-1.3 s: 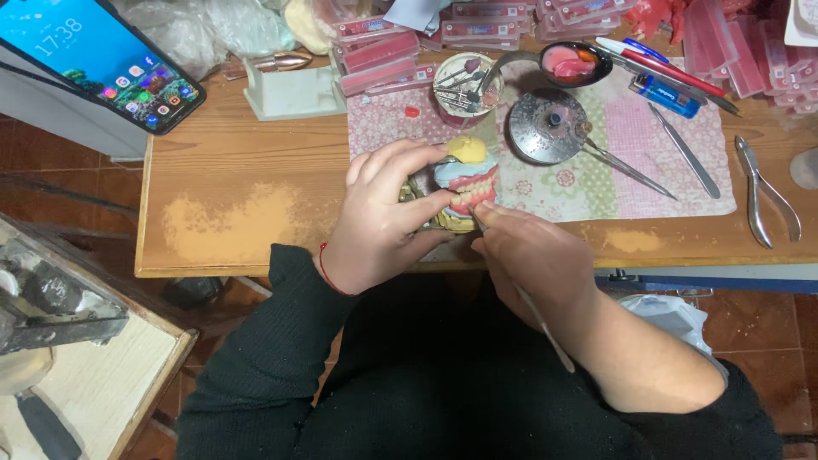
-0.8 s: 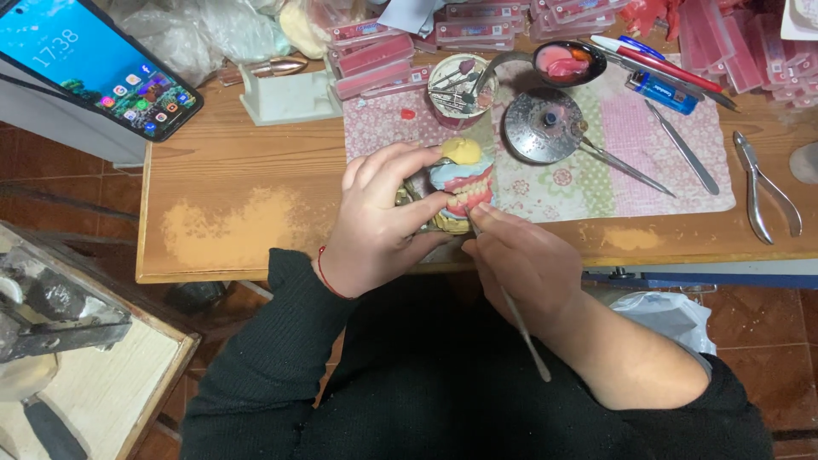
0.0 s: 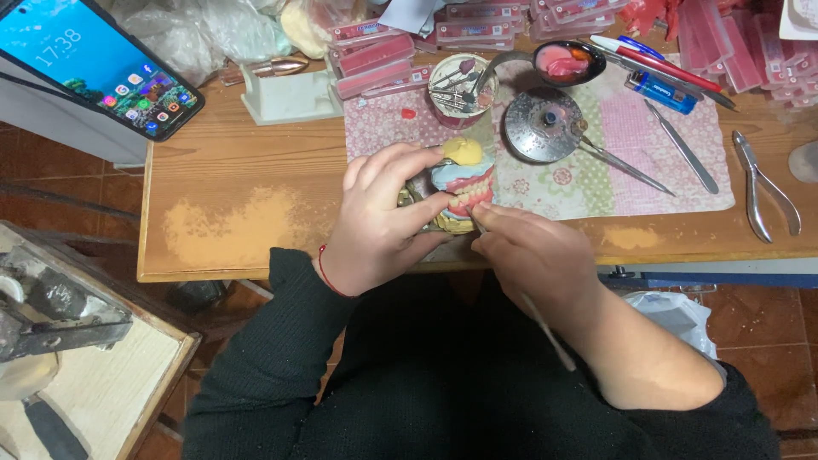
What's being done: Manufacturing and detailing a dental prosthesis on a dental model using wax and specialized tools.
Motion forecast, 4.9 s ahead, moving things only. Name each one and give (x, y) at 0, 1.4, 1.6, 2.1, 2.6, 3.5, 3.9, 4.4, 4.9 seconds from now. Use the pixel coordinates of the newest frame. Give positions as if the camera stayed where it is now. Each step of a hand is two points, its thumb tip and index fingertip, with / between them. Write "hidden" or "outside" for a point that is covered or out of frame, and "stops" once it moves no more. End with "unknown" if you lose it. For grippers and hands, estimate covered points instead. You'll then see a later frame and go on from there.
dental model with wax dentures on a hinged articulator: (458, 187) (460, 185) (459, 183) (459, 187) (464, 189) (442, 173) stops
thin metal wax carver: (529, 304) (703, 131) (682, 122) (667, 146) stops
left hand: (441, 241)/(447, 199) (445, 234)/(445, 195) (445, 235)/(444, 192) (441, 257)/(425, 212) (429, 187)/(453, 139) (399, 177)/(402, 108) (401, 179)/(400, 111) stops
right hand: (477, 248)/(482, 234) (694, 137)/(715, 134) (695, 148)/(713, 146) (478, 228)/(512, 188) (488, 226)/(518, 187) (468, 225)/(486, 178) (457, 219)/(458, 199) (456, 222)/(453, 206) (455, 221)/(455, 208)

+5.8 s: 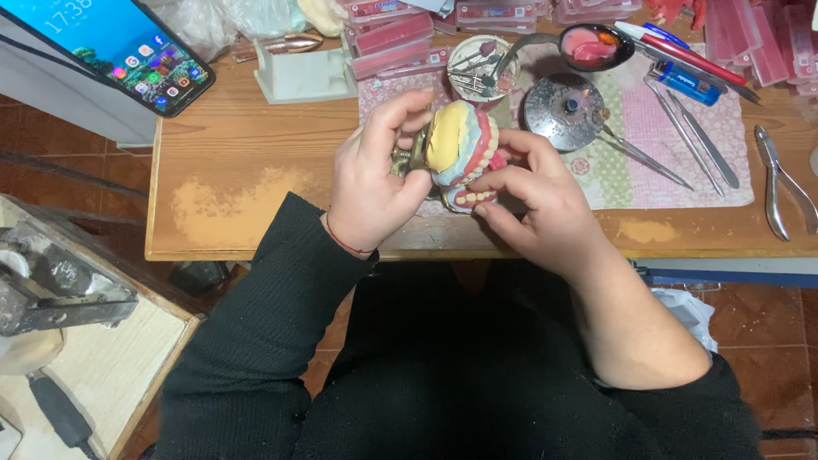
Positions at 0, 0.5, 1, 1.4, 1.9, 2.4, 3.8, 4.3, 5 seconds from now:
dental model with wax dentures on a hinged articulator: (458, 155) (457, 155) (456, 155) (459, 155) (457, 155) (457, 155) (430, 147) stops
metal wax spatula with a spoon tip: (645, 160) (645, 160) (645, 160) (645, 160) (645, 160) (645, 160) hidden (760, 49) (698, 35)
small artificial tooth: hidden hidden hidden hidden hidden (485, 194) (594, 171) stops
left hand: (422, 162)/(420, 93) (423, 161)/(421, 95) (421, 162)/(419, 96) (420, 164)/(420, 97) (421, 164)/(421, 98) (420, 165)/(422, 99) (423, 146)/(391, 78) (422, 164)/(396, 80) (415, 168)/(410, 78)
right hand: (479, 209)/(476, 185) (480, 206)/(476, 189) (479, 207)/(477, 185) (470, 206)/(467, 181) (468, 205)/(464, 176) (466, 203)/(463, 168) (694, 148)/(682, 131) (736, 36)/(724, 16) (715, 21)/(698, 21)

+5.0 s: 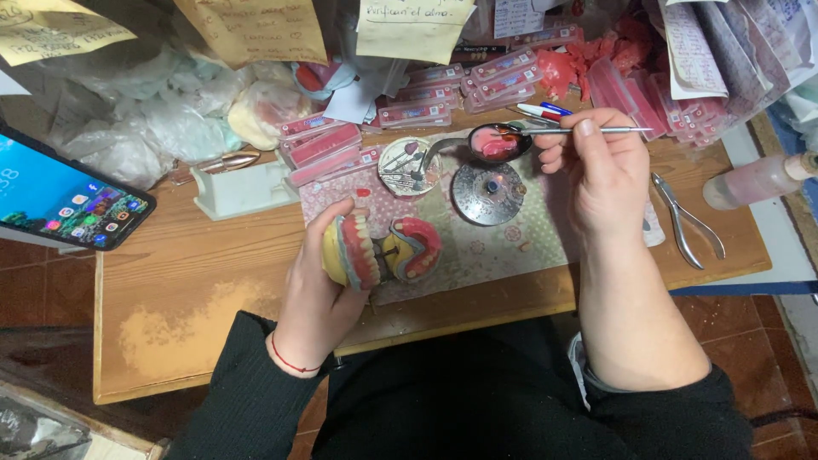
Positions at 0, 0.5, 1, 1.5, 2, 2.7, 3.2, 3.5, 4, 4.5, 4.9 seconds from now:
metal wax spatula with a spoon tip: (578, 130) (571, 130) (570, 134) (588, 133) (576, 132) (591, 131) (574, 135) (566, 134) (561, 128) (564, 238) (477, 315)
left hand: (361, 274)/(342, 202) (360, 278)/(342, 205) (372, 294)/(331, 186) (397, 183)/(397, 105) (410, 209)/(426, 122) (405, 194)/(423, 108) (404, 194)/(423, 107) (405, 197)/(424, 106) (403, 195)/(424, 100) (400, 197)/(405, 109) (279, 225)/(259, 210)
right hand: (586, 122)/(574, 122) (573, 125)/(562, 121) (577, 128)/(564, 124) (594, 125)/(582, 123) (583, 127)/(571, 124) (599, 125)/(590, 123) (581, 131)/(573, 127) (574, 131)/(563, 125) (581, 125)/(567, 122) (575, 242)/(561, 236) (471, 322)/(470, 308)

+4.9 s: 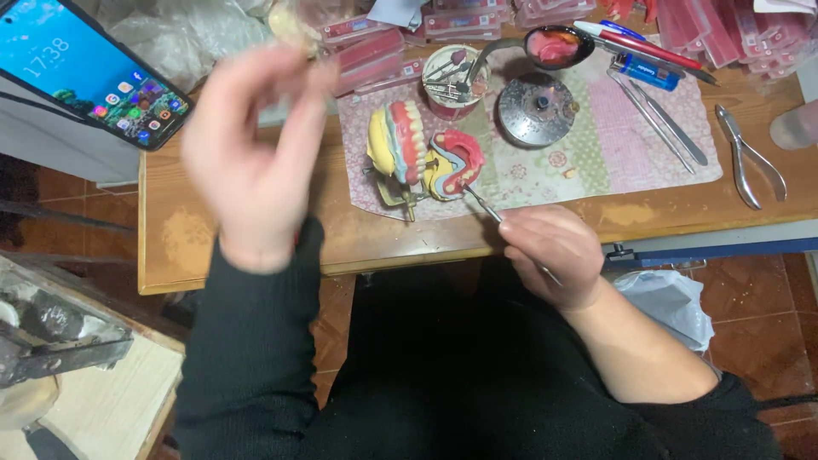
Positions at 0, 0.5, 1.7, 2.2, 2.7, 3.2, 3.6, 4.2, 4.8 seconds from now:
metal wax spatula with a spoon tip: (511, 233) (499, 238) (541, 221) (549, 220) (545, 221) (547, 221) (552, 214) (618, 125) (611, 124)
left hand: (314, 101)/(295, 76) (468, 253)/(462, 193) (456, 245)/(437, 179) (468, 207)/(447, 168) (464, 195)/(448, 176) (457, 190)/(447, 187) (462, 198)/(447, 167) (390, 228)/(344, 196) (412, 183)/(382, 114)
right hand: (503, 243)/(504, 227) (486, 247)/(488, 231) (545, 239)/(543, 223) (551, 238)/(549, 222) (553, 241)/(546, 221) (554, 240)/(546, 223) (562, 233)/(554, 215) (640, 125)/(619, 113) (641, 127)/(620, 116)

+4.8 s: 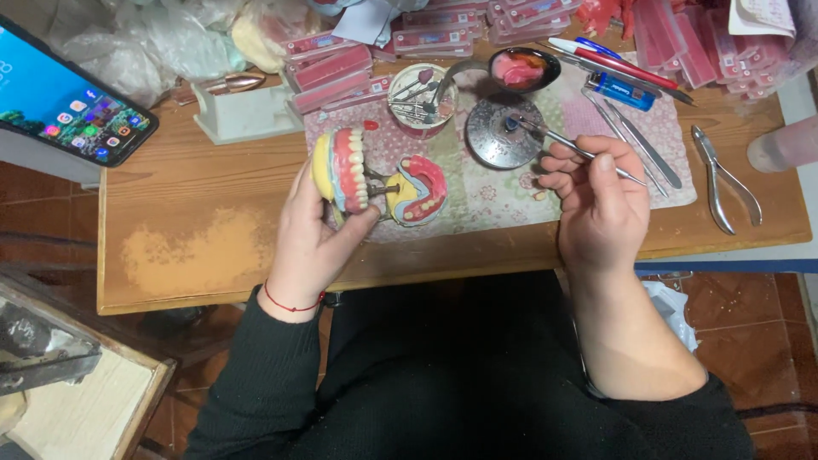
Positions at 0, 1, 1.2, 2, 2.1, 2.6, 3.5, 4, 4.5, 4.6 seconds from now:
metal wax spatula with a spoon tip: (579, 151) (457, 264) (468, 264) (458, 261) (460, 263) (480, 258) (478, 266) stops
left hand: (376, 210)/(342, 142) (363, 208)/(348, 167) stops
right hand: (608, 156)/(587, 142) (457, 275)/(452, 262) (469, 274)/(462, 263) (462, 268)/(450, 258) (465, 270)/(452, 260) (491, 267)/(478, 256) (485, 272)/(473, 262) stops

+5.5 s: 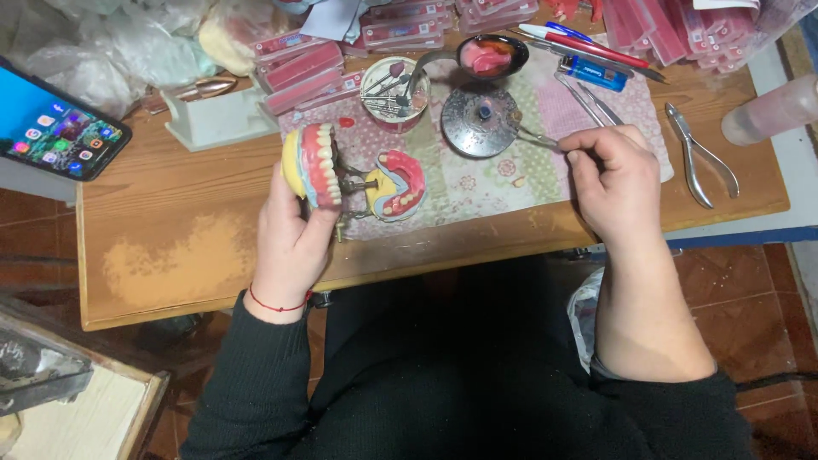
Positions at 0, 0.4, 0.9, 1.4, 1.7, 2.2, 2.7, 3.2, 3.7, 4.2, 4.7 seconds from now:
small artificial tooth: (518, 183) (518, 183) (518, 183) (482, 204) (488, 218) (485, 225) (485, 231) (481, 219) (481, 204) stops
left hand: (336, 196)/(313, 152) (332, 180)/(317, 132) (340, 196)/(295, 132) (479, 253)/(467, 215) (496, 237)/(484, 211) (493, 238)/(487, 212) (489, 244)/(485, 219) (480, 230)/(481, 207) (481, 218)/(488, 193) (481, 218)/(502, 186) (482, 219)/(496, 191)
right hand: (572, 153)/(570, 144) (565, 154)/(566, 150) (519, 190)/(519, 175) (494, 207)/(503, 191) (497, 221)/(499, 208) (498, 233)/(500, 213) (493, 230)/(505, 225) (487, 217)/(499, 211) (497, 199)/(492, 192) (498, 196)/(483, 195) (492, 203)/(480, 203)

